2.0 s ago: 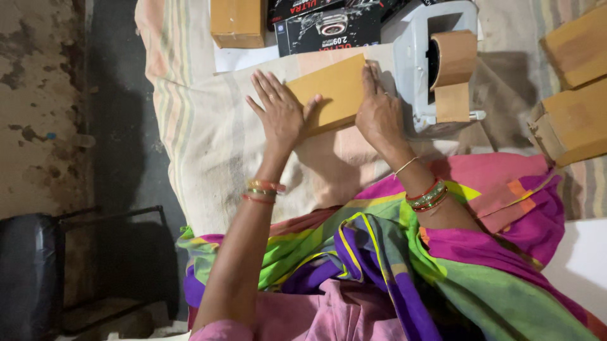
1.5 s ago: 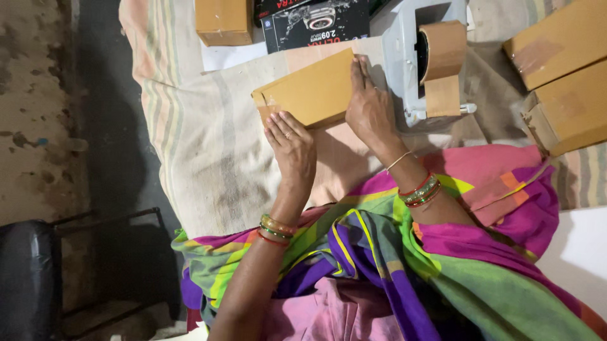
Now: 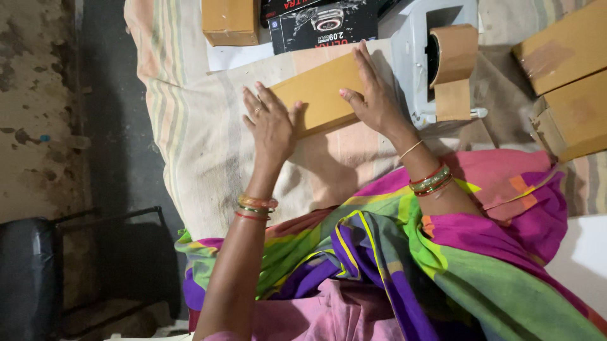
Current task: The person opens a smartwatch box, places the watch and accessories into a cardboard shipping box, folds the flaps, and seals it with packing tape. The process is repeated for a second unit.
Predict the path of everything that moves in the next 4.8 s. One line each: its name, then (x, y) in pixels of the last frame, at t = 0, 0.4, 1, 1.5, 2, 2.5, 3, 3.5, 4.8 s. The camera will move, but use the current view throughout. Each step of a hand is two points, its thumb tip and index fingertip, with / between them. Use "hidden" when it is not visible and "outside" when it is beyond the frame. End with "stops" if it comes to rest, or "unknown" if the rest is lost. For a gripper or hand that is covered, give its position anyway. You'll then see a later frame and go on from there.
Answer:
small brown cardboard shipping box: (316, 95) (316, 91) (317, 90) (317, 91) (316, 90) (313, 97) (318, 79) (320, 84) (316, 88)
left hand: (302, 103)/(255, 87) (321, 104)/(262, 79) (333, 119)/(269, 79) (336, 127)/(270, 79) (333, 126)/(268, 82) (273, 111)/(280, 109) (274, 106)/(259, 92) (278, 134)/(284, 107) (282, 105)/(257, 91)
right hand: (343, 92)/(359, 47) (348, 89)/(359, 63) (351, 87)/(354, 55) (349, 90)/(343, 65) (344, 94)/(352, 65) (360, 84)/(364, 61) (374, 77)/(373, 41) (367, 77)/(375, 60) (360, 79)/(372, 61)

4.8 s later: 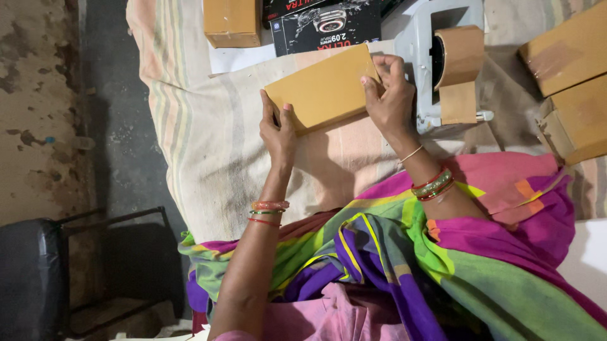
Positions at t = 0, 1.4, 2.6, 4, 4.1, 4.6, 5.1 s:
small brown cardboard shipping box: (322, 88) (325, 85) (325, 80) (331, 78) stops
strip of brown packing tape: hidden hidden hidden (478, 113) (470, 123) (490, 128) (457, 77)
left hand: (288, 105)/(262, 90) (287, 97)/(265, 83) (371, 88)/(380, 57) (398, 94)/(387, 59) (397, 95)/(386, 58) (399, 95)/(388, 55) (382, 108)/(387, 56)
right hand: (368, 78)/(380, 60) (366, 84)/(386, 50) (379, 76)/(389, 51) (482, 117)/(480, 124) (468, 126)/(471, 127) (481, 136)/(488, 137) (468, 71)/(472, 67)

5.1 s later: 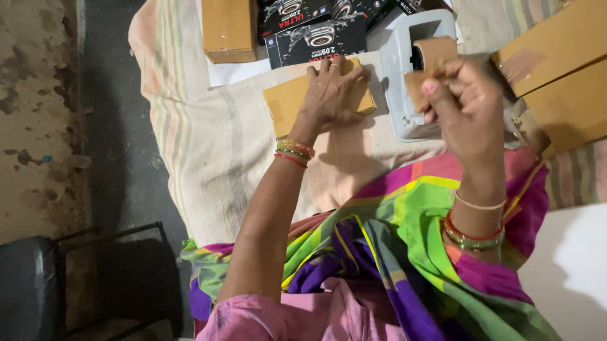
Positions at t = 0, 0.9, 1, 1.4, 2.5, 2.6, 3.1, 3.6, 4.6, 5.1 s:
small brown cardboard shipping box: (319, 98) (336, 72) (335, 70) (326, 72) (335, 73) (336, 74) (328, 73) (330, 76) (336, 77) (329, 96)
strip of brown packing tape: (420, 89) (353, 46) (345, 49) (332, 41) (339, 40) (343, 39) hidden hidden (340, 51) (331, 96)
left hand: (363, 122)/(365, 77) (350, 69)/(331, 29) (346, 67)/(333, 25) (333, 68)/(332, 24) (333, 56)/(320, 20) (331, 55)/(317, 20) (318, 59)/(320, 21) (330, 56)/(326, 34) (331, 78)/(324, 42) (327, 106)/(309, 89)
right hand: (429, 84)/(432, 80) (371, 36)/(368, 30) (349, 43)/(352, 34) (340, 41)/(350, 37) (359, 50)/(395, 15) (353, 62)/(367, 44) (333, 54)/(329, 38) (341, 54)/(341, 43) (341, 82)/(369, 32) (340, 120)/(348, 98)

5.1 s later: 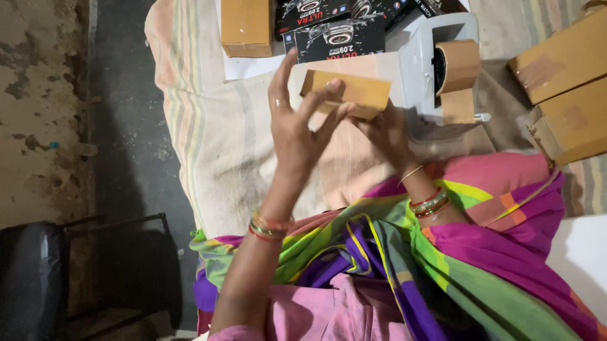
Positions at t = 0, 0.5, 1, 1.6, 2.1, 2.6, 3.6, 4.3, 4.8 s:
small brown cardboard shipping box: (345, 95) (319, 100) (317, 103) (317, 103) (319, 104) (349, 101) (292, 77) (225, 15) (243, 4)
left hand: (347, 106)/(330, 88) (300, 122)/(269, 111) (299, 124)/(270, 111) (295, 120)/(275, 103) (291, 109)/(283, 113) (335, 132)/(318, 106) (272, 117)/(272, 115) (216, 26)/(193, 37) (340, 84)/(326, 63)
right hand: (353, 119)/(363, 97) (336, 127)/(348, 93) (325, 91)/(338, 56) (324, 73)/(326, 42) (337, 49)/(354, 35) (395, 63)/(381, 69) (393, 77)/(383, 66) (368, 80)/(363, 66) (512, 48)/(505, 37)

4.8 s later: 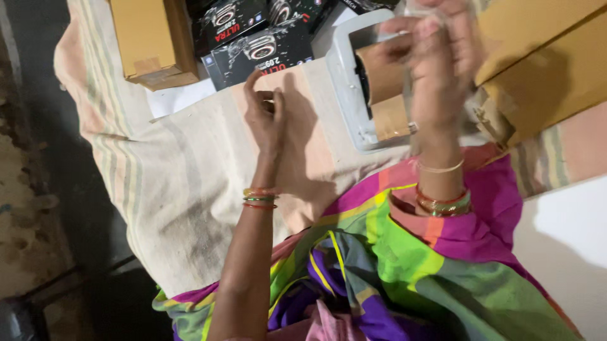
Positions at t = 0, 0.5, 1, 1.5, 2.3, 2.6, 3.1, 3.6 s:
taped brown cardboard box: (531, 30) (494, 9) outside outside stops
stack of flattened cardboard boxes: (548, 81) (548, 81) (548, 81) (548, 81) (477, 23) outside (466, 22) (466, 22)
flattened brown cardboard box: hidden hidden hidden hidden hidden (548, 30) outside outside
left hand: (274, 93)/(253, 73) (270, 92)/(260, 78) (275, 94)/(267, 81) (278, 94)/(270, 81) (285, 95)/(279, 84) stops
right hand: (430, 37)/(423, 22) (455, 27)/(489, 29) (412, 8)/outside (495, 20)/outside outside (424, 21)/outside (523, 3)/outside (523, 4)/outside

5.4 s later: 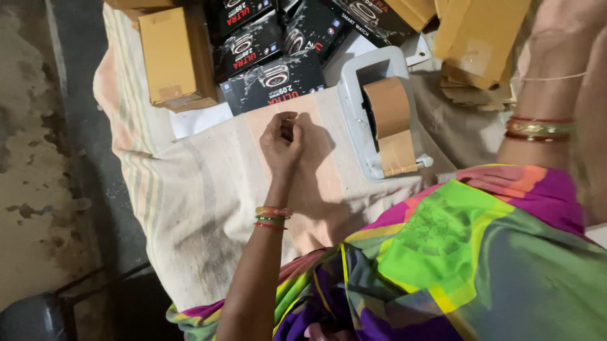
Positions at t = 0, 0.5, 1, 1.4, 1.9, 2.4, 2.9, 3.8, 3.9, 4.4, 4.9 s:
flattened brown cardboard box: (482, 34) (495, 26) (482, 20) (440, 23) (518, 2) hidden hidden outside stops
cardboard box with loose top flaps: hidden hidden hidden hidden hidden hidden hidden (312, 46) (296, 73) stops
left hand: (296, 123)/(294, 115) (297, 121)/(293, 114) (297, 125)/(294, 117) (296, 127)/(293, 120) (299, 128)/(296, 120) (293, 136)/(292, 128) (283, 131)/(280, 124) (285, 129)/(271, 118) (285, 132)/(271, 115) (253, 108)/(221, 103) (260, 92)/(257, 95)

